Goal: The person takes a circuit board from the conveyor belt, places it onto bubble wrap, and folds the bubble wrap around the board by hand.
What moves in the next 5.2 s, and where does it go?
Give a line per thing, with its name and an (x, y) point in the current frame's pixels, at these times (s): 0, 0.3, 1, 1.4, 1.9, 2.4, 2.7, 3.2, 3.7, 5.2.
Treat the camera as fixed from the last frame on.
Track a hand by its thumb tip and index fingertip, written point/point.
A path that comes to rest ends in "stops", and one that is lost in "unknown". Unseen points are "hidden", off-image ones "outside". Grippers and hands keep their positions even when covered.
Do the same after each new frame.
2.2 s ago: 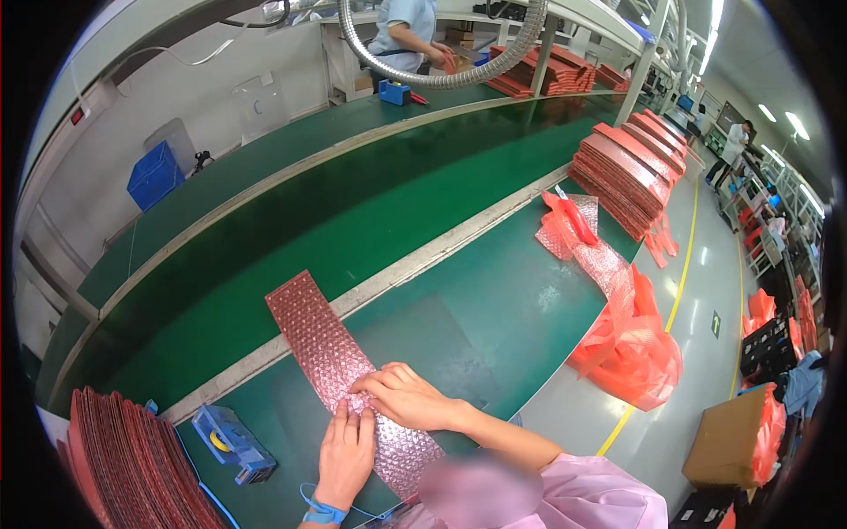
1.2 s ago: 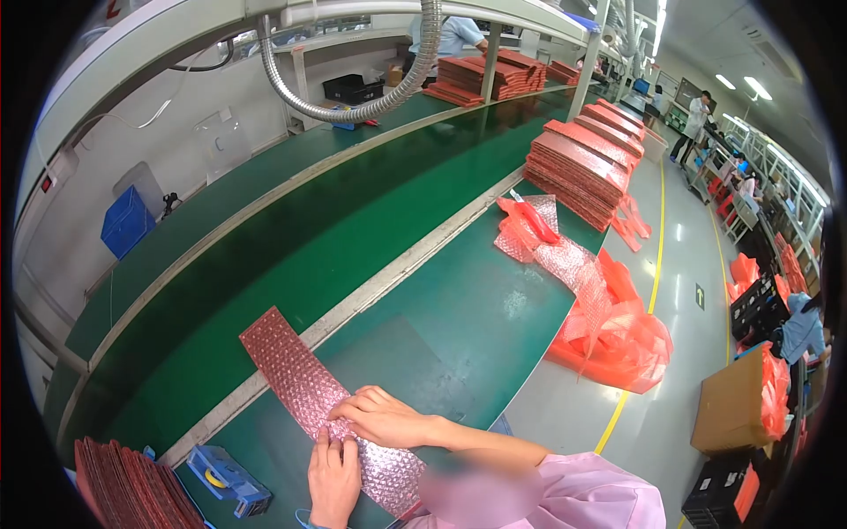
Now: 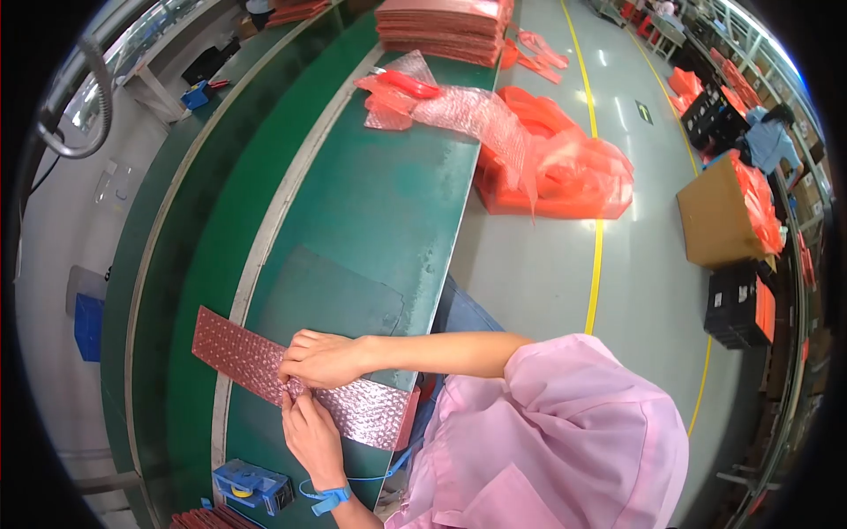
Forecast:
right hand: (304, 383)/(289, 376) (308, 383)/(285, 379) (302, 385)/(288, 375) (301, 386)/(287, 374) (303, 381)/(285, 372) (305, 381)/(285, 374) (304, 379)/(282, 372) (304, 382)/(281, 377) (321, 322)/(295, 296) (310, 387)/(280, 379)

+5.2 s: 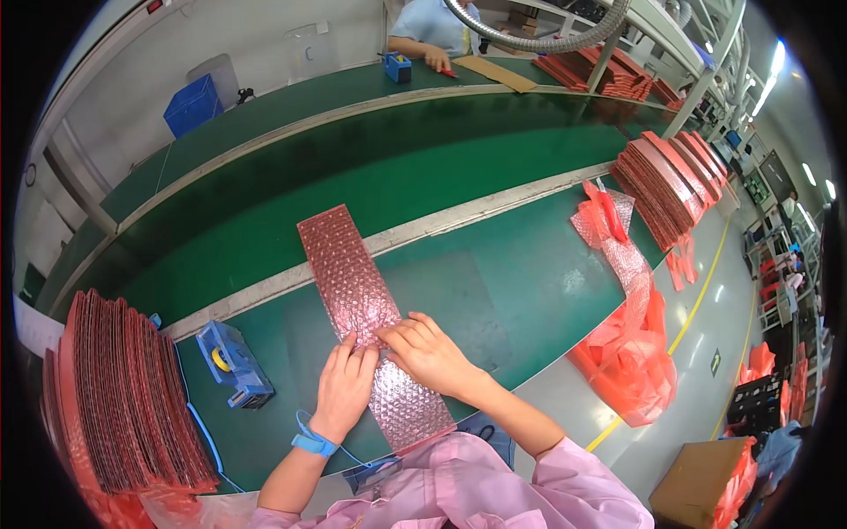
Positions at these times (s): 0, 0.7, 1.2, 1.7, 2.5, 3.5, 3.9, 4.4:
right hand: (390, 353)/(380, 327) (391, 350)/(382, 326) (391, 352)/(383, 330) (386, 345)/(379, 325) (480, 267)/(507, 205) outside (690, 495)/(645, 522) (698, 482)/(666, 507)

